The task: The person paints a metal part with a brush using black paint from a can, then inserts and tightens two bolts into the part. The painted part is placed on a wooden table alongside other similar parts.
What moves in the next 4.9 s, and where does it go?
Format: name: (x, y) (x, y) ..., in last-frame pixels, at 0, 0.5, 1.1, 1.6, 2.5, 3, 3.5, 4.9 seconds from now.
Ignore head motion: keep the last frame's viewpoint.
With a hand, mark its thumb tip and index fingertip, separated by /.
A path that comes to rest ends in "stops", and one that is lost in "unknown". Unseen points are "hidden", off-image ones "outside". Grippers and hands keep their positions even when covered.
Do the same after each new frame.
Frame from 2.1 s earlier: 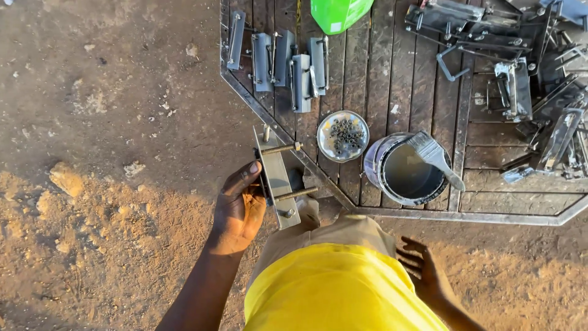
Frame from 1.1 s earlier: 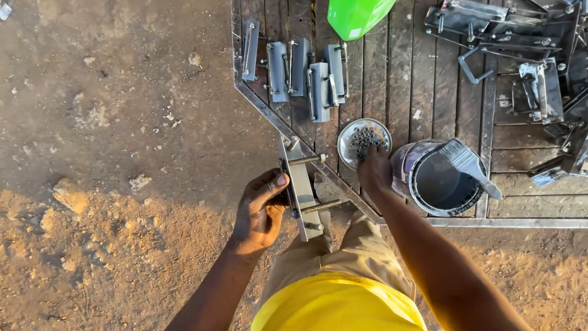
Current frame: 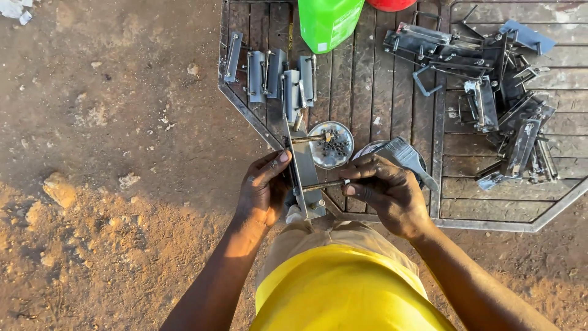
grey metal bracket with long bolts: (304, 168) (341, 173) (367, 182) (350, 195) (280, 174) (256, 164) (273, 162) (326, 186)
small steel nut: (346, 182) (384, 188) (412, 195) (390, 207) (314, 183) (279, 169) hidden hidden
small steel nut: hidden hidden hidden hidden hidden hidden (305, 125) (352, 157)
left hand: (291, 153)/(293, 155) (333, 158)/(333, 157) (355, 165)/(356, 164) (340, 179)/(339, 177) (269, 160)/(273, 161) (259, 157)/(255, 159) (277, 159)/(262, 153) (332, 198)/(313, 179)
right hand: (346, 187)/(344, 175) (395, 175)/(373, 188) (422, 184)/(403, 211) (397, 195)/(392, 209) (326, 158)/(316, 189) (322, 142)/(324, 140) (315, 126)/(318, 126) (361, 145)/(348, 146)

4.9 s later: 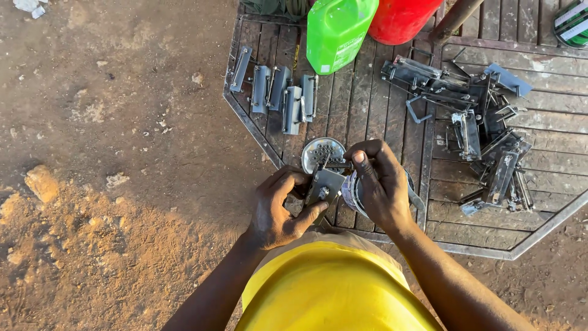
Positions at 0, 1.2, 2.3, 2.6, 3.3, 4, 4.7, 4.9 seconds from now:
grey metal bracket with long bolts: (324, 190) (331, 191) (273, 176) (250, 172) (255, 149) (277, 157) (277, 148) (278, 149)
small steel nut: hidden hidden (296, 175) (276, 170) hidden hidden hidden hidden
small steel nut: (350, 165) (358, 167) (291, 147) (267, 143) (270, 115) (292, 121) (287, 111) (288, 111)
small steel nut: hidden hidden hidden hidden (294, 159) (314, 159) (317, 142) (317, 142)
left hand: (328, 202)/(312, 183) (332, 205)/(317, 184) (274, 179)/(255, 176) (253, 173)/(237, 174) (252, 143)/(243, 145) (271, 153)/(263, 156) (271, 150)/(263, 149) (273, 150)/(265, 151)
right hand: (359, 155)/(347, 155) (367, 192)/(356, 158) (321, 173)/(327, 172) (321, 170)/(329, 170) (297, 175)/(296, 164) (317, 161)/(311, 183) (361, 140)/(314, 142) (353, 146)/(310, 142)

